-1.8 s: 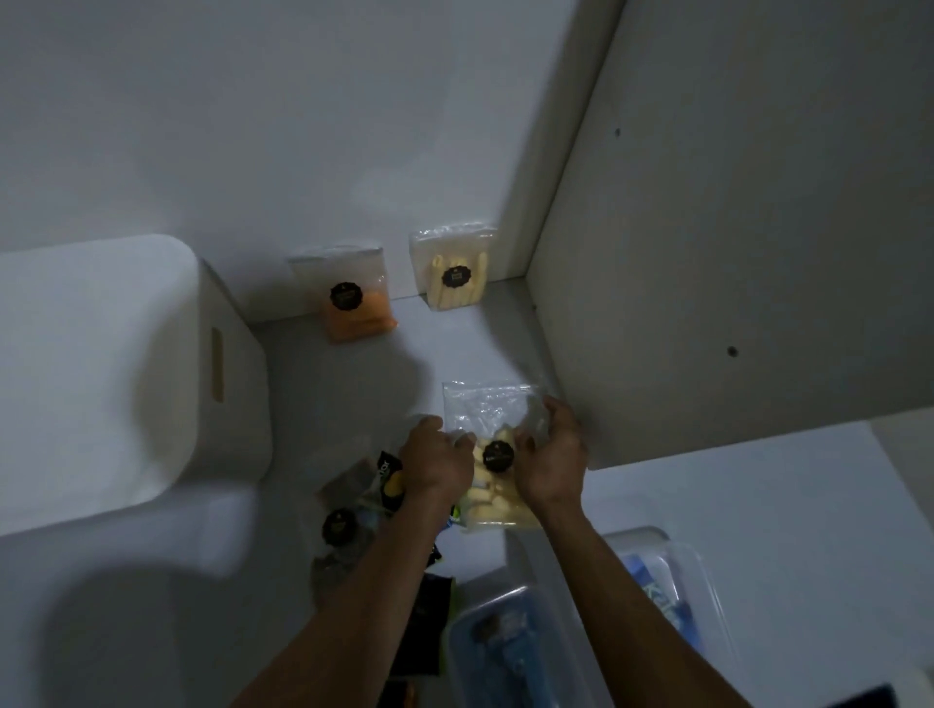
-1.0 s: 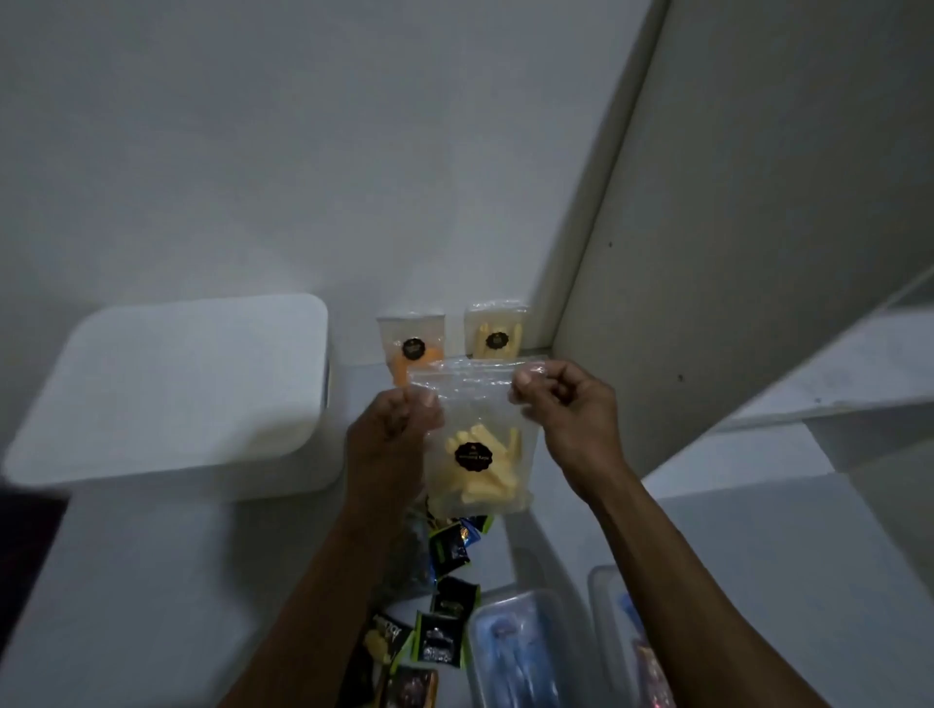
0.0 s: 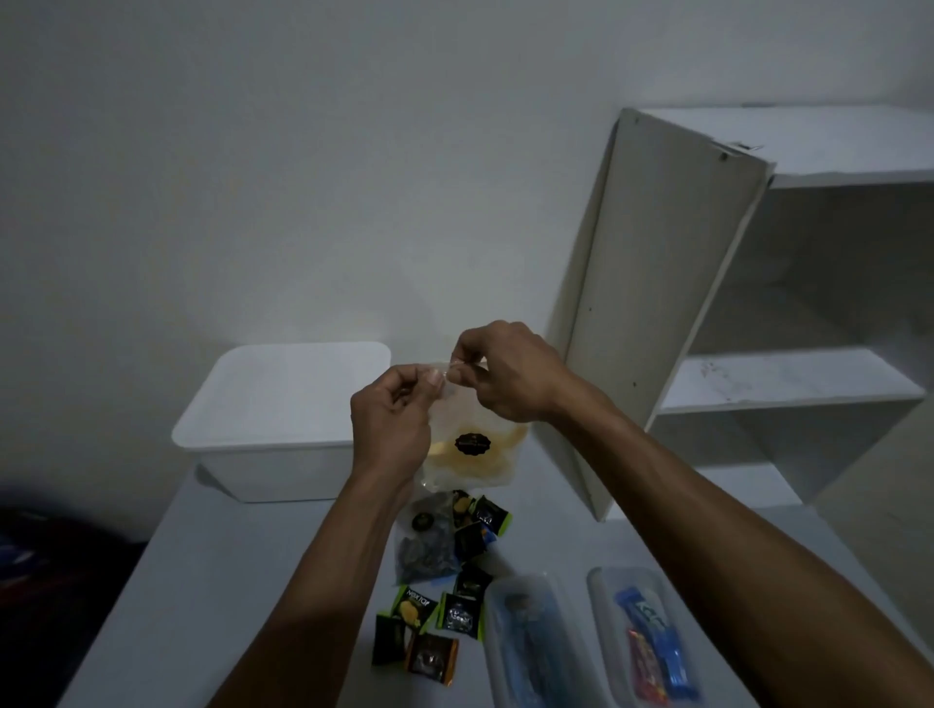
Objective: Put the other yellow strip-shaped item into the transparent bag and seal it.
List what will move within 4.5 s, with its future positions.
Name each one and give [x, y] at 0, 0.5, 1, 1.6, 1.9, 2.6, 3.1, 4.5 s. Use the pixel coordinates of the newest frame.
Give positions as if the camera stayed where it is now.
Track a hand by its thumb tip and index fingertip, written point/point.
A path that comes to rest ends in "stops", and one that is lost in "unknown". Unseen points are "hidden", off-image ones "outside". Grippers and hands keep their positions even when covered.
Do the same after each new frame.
clear zip bag of short yellow strips: [473, 434] [460, 448] [425, 450] [419, 445] [418, 445] [417, 437] [424, 443] [413, 432]
left hand: [435, 373]/[440, 376] [427, 381]/[433, 382] [397, 383]/[397, 382] [387, 382]/[387, 380] [383, 374]/[384, 372] [380, 366]/[380, 368] [379, 368]/[383, 371] [361, 370]/[358, 377]
right hand: [446, 368]/[452, 370] [447, 374]/[453, 376] [433, 379]/[439, 381] [448, 374]/[456, 379] [459, 367]/[471, 378] [458, 362]/[462, 371] [439, 355]/[444, 383] [436, 389]/[443, 406]

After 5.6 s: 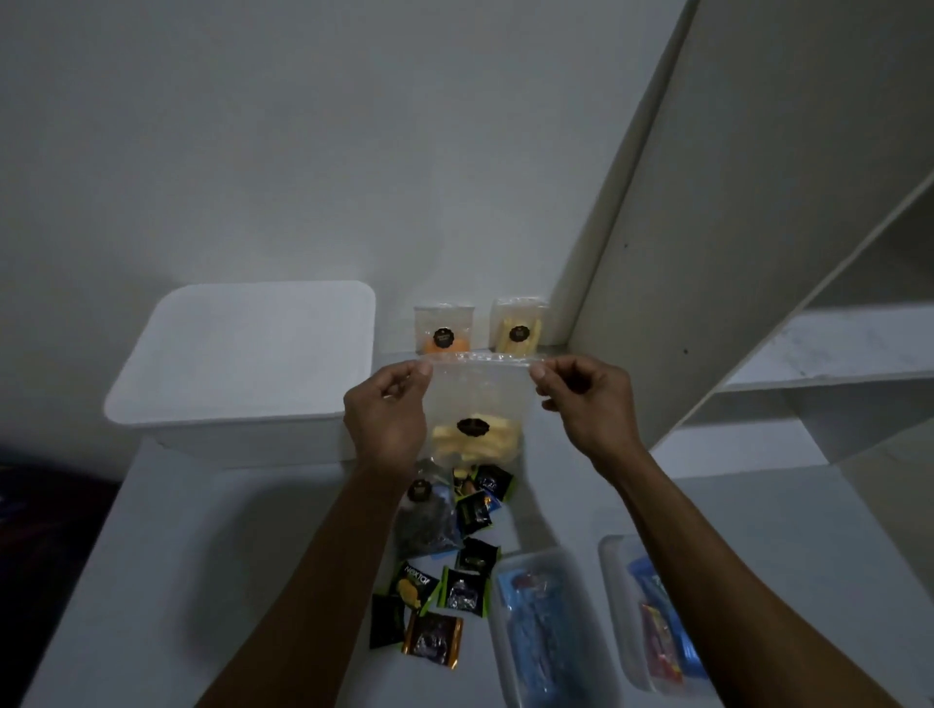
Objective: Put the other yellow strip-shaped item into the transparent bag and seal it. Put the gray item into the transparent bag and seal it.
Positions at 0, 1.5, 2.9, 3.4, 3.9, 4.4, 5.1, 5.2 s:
clear zip bag of short yellow strips: [474, 416] [461, 355] stops
clear zip bag of gray pieces: [423, 505] [423, 505] [450, 431] [454, 455] [442, 464] [426, 453] [407, 438] [396, 434]
left hand: [427, 366]/[422, 362] [440, 382]/[432, 384] [414, 397]/[414, 395] [382, 348]/[387, 347] [389, 336]/[395, 341] [369, 328]/[373, 333] [358, 327]/[360, 337] [349, 322]/[353, 329]
right hand: [538, 367]/[536, 372] [478, 384]/[486, 378] [485, 368]/[484, 375] [488, 355]/[490, 349] [408, 326]/[416, 325] [419, 318]/[425, 323] [429, 321]/[439, 326] [433, 319]/[444, 321]

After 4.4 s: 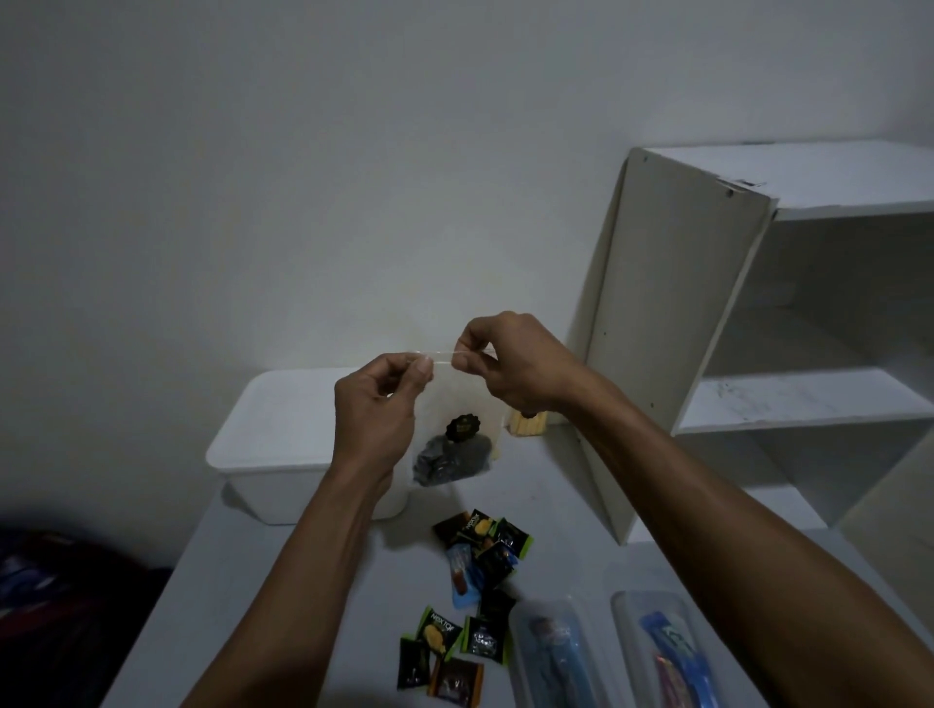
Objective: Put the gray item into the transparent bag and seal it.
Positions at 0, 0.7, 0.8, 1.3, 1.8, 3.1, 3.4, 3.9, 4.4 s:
clear zip bag of gray pieces: [458, 425] [447, 421] [440, 419] [433, 415] [432, 413] [448, 436] [440, 442] [438, 427] [445, 440]
left hand: [426, 360]/[428, 362] [418, 362]/[419, 367] [413, 360]/[415, 363] [400, 356]/[402, 361] [401, 351]/[402, 354] [429, 361]/[423, 390] [429, 371]/[425, 389] [424, 374]/[423, 380] [430, 400]/[419, 407]
right hand: [454, 355]/[457, 359] [459, 359]/[465, 363] [462, 357]/[468, 362] [468, 352]/[476, 360] [465, 354]/[469, 361] [443, 370]/[446, 388] [439, 375]/[443, 392] [445, 385]/[451, 407] [448, 396]/[454, 421]

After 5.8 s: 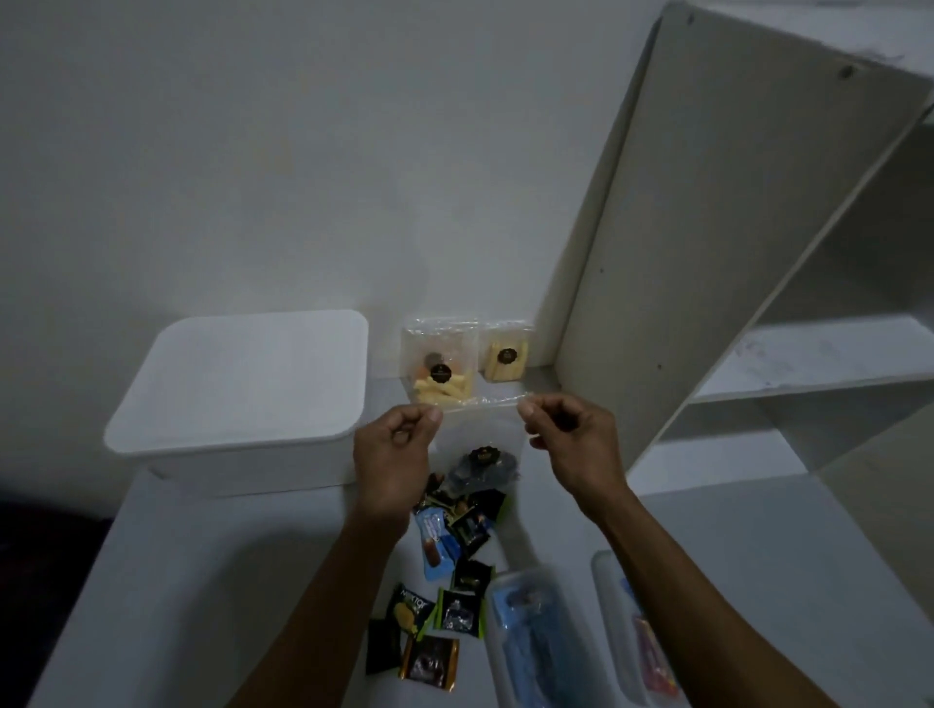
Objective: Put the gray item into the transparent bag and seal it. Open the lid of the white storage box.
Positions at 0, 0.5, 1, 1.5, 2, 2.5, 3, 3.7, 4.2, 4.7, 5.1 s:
clear zip bag of gray pieces: [482, 448] [518, 377] [514, 366] stops
white storage box lid: [245, 380] [245, 380] [245, 380] [245, 380] [245, 380] [245, 380] [263, 384] [209, 406] [194, 644] [258, 631] [271, 623]
left hand: [437, 412]/[437, 407] [491, 340]/[489, 339] [490, 332]/[489, 331] [485, 326]/[470, 327] [295, 405]/[289, 393] [119, 433]/[92, 419] [165, 403]/[133, 382] [64, 461]/[11, 425] outside outside/[94, 672] outside/[101, 667]
right hand: [527, 404]/[523, 406] [556, 340]/[555, 345] [547, 331]/[545, 334] [542, 339]/[547, 337] [403, 379]/[414, 365] [290, 405]/[335, 380] [314, 382]/[361, 361] [259, 414]/[326, 376] outside/[315, 641] [289, 672]/[352, 630] [295, 672]/[357, 621]

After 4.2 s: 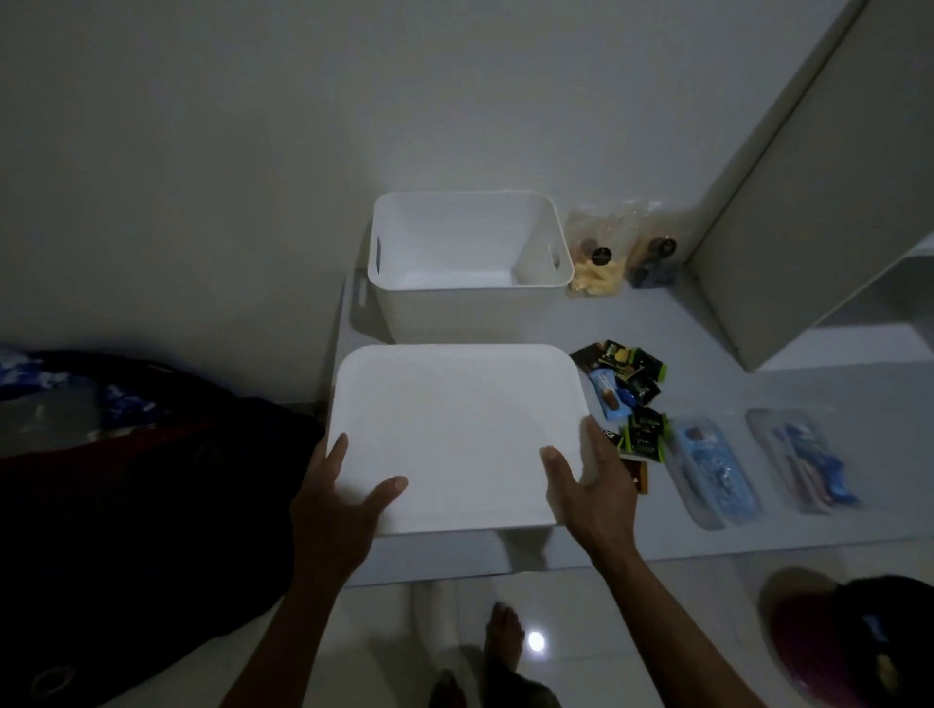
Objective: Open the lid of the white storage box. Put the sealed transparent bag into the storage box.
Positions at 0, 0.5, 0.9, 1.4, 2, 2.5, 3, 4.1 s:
clear zip bag of short yellow strips: [600, 254] [600, 254] [600, 254] [600, 254] [600, 254] [600, 254] [607, 250] [652, 164]
clear zip bag of gray pieces: [660, 250] [660, 250] [660, 250] [660, 250] [660, 250] [660, 250] [660, 248] [753, 163]
left hand: [401, 481]/[343, 434] [416, 494]/[367, 460] [417, 491]/[368, 459] [440, 472]/[394, 456] [637, 358]/[603, 334] [650, 239]/[616, 231] [617, 210]/[578, 207] [645, 100]/[637, 112]
right hand: [547, 453]/[591, 421] [526, 465]/[561, 446] [529, 467]/[562, 441] [548, 463]/[572, 435] [700, 343]/[704, 338] [716, 234]/[719, 233] [688, 228]/[712, 211] [779, 107]/[775, 109]

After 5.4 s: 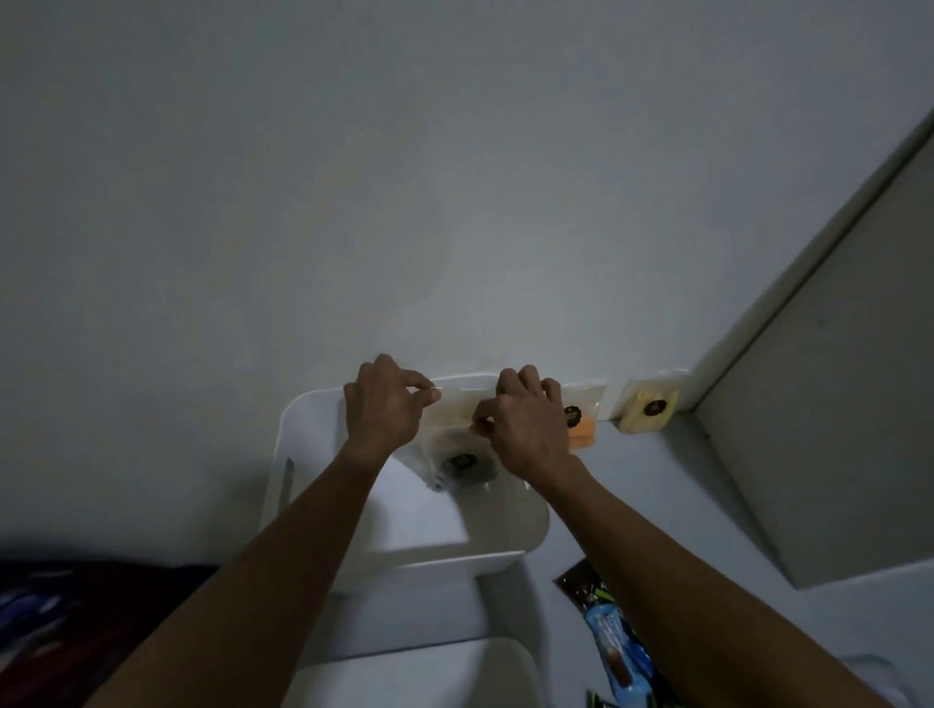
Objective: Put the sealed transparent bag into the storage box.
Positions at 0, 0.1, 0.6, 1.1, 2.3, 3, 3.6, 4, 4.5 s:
clear zip bag of short yellow strips: [436, 431] [437, 435] [444, 427] [436, 459] hidden hidden hidden hidden hidden
clear zip bag of orange pieces: [578, 416] [578, 416] [578, 416] hidden [583, 413] [579, 424] [571, 434] [443, 373] [400, 426]
clear zip bag of upright yellow sticks: [652, 404] [652, 404] [652, 404] [652, 404] [662, 399] [665, 411] [703, 399] [606, 368] [455, 480]
left hand: [438, 388]/[430, 386] [439, 392]/[432, 393] [444, 389]/[434, 387] [430, 384]/[411, 371] [611, 401]/[580, 398] [584, 412]/[576, 416] [580, 384]/[580, 371] [408, 317]/[413, 310] [381, 382]/[379, 390]
right hand: [475, 414]/[476, 411] [476, 417]/[480, 415] [483, 407]/[491, 403] [520, 408]/[533, 381] [690, 389]/[682, 379] [690, 398]/[692, 396] [715, 356]/[703, 354] [662, 281]/[637, 283] [462, 441]/[458, 429]

